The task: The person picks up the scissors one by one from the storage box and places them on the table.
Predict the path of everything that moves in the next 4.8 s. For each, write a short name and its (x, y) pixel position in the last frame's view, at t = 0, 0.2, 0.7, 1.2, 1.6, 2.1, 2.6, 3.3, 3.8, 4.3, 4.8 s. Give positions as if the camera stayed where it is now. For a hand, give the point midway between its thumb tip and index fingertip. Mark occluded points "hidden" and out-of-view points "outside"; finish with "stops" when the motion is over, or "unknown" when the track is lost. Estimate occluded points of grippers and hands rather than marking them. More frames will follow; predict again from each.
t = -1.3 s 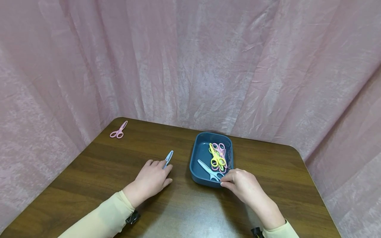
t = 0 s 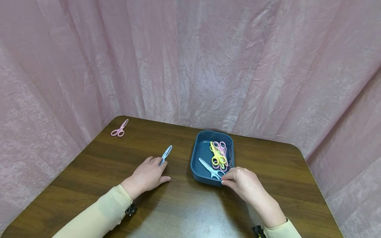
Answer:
light blue scissors: (165, 156) (162, 153) (156, 147) (152, 143) (149, 139) (145, 136) (140, 133) (135, 131) stops
left hand: (166, 170) (164, 166) (158, 159) (155, 153) (152, 149) (149, 146) (145, 142) (140, 139) (138, 138) stops

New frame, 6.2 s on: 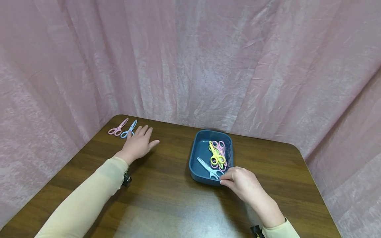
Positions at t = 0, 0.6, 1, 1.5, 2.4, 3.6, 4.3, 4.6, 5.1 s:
left hand: (153, 134) (167, 140) (179, 147) (195, 156) (210, 165) (211, 169) (210, 170) (210, 170) (213, 167)

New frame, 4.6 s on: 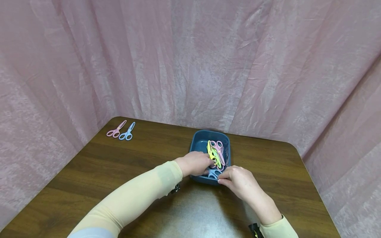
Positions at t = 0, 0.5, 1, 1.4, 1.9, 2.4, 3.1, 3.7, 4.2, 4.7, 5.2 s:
yellow scissors: (211, 153) (207, 152) (206, 151) (206, 151) (206, 150) (207, 149) (199, 145) (189, 144) (179, 145) (170, 151) (166, 153)
left hand: (208, 170) (211, 167) (210, 168) (209, 164) (208, 163) (208, 160) (199, 153) (188, 153) (176, 154) (168, 159) (164, 161)

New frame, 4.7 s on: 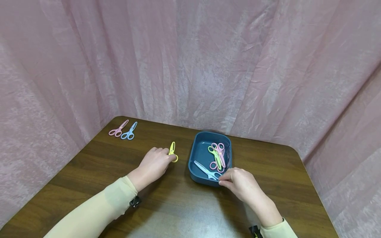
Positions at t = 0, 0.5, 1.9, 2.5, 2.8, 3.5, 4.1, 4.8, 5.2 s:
yellow scissors: (172, 151) (168, 153) (165, 157) (165, 157) (165, 158) (164, 158) (163, 155) (158, 150) (156, 146)
left hand: (169, 160) (166, 161) (159, 167) (166, 169) (167, 173) (168, 173) (164, 169) (160, 163) (158, 158)

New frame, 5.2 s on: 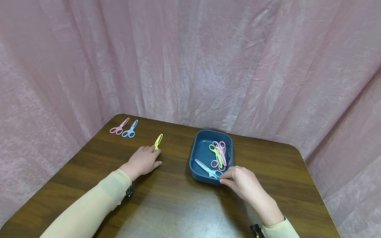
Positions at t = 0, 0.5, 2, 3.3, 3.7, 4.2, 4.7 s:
yellow scissors: (157, 144) (154, 140) (146, 133) stops
left hand: (159, 157) (157, 152) (150, 143) (148, 141) (150, 139) (157, 138) (166, 140)

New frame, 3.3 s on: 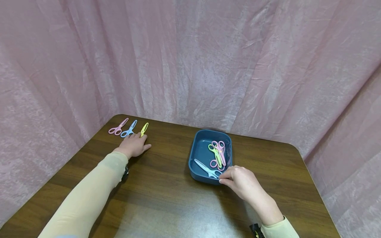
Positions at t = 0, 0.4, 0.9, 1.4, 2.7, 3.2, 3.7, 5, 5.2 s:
left hand: (147, 141) (149, 139) (156, 138) (165, 140) (196, 156) (204, 162) (206, 166) stops

